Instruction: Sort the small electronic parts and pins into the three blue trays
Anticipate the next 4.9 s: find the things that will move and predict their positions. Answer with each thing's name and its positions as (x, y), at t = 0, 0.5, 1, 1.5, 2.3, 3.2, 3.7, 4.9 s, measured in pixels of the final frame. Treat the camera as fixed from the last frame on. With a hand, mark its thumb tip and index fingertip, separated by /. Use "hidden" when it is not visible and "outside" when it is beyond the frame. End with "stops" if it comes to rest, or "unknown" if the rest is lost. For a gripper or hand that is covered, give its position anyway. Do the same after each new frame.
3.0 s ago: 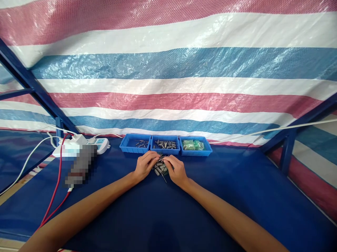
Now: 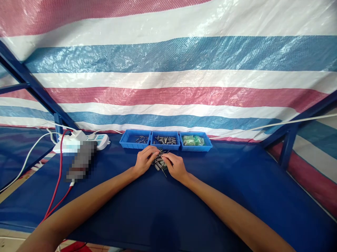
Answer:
thin metal pin: (160, 152) (160, 153) (160, 154) (160, 155) (139, 128) hidden hidden hidden
left hand: (157, 154)/(160, 153) (157, 154)/(161, 153) (157, 155)/(159, 154) (157, 156)/(158, 155) (139, 129)/(140, 128) (147, 138)/(148, 140) (156, 170)/(159, 166) (161, 153)/(162, 150)
right hand: (165, 158)/(160, 158) (165, 158)/(161, 157) (164, 158)/(161, 156) (164, 158)/(161, 159) (165, 157)/(162, 159) (164, 157)/(162, 159) (165, 157)/(163, 160) (168, 154)/(165, 151)

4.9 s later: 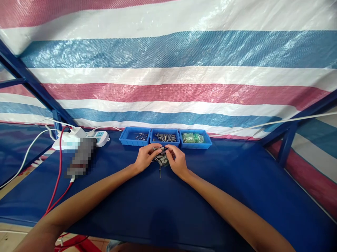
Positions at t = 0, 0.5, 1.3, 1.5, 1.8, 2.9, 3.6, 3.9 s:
small dark cylindrical electronic part: (163, 148) (161, 150) (159, 150) stops

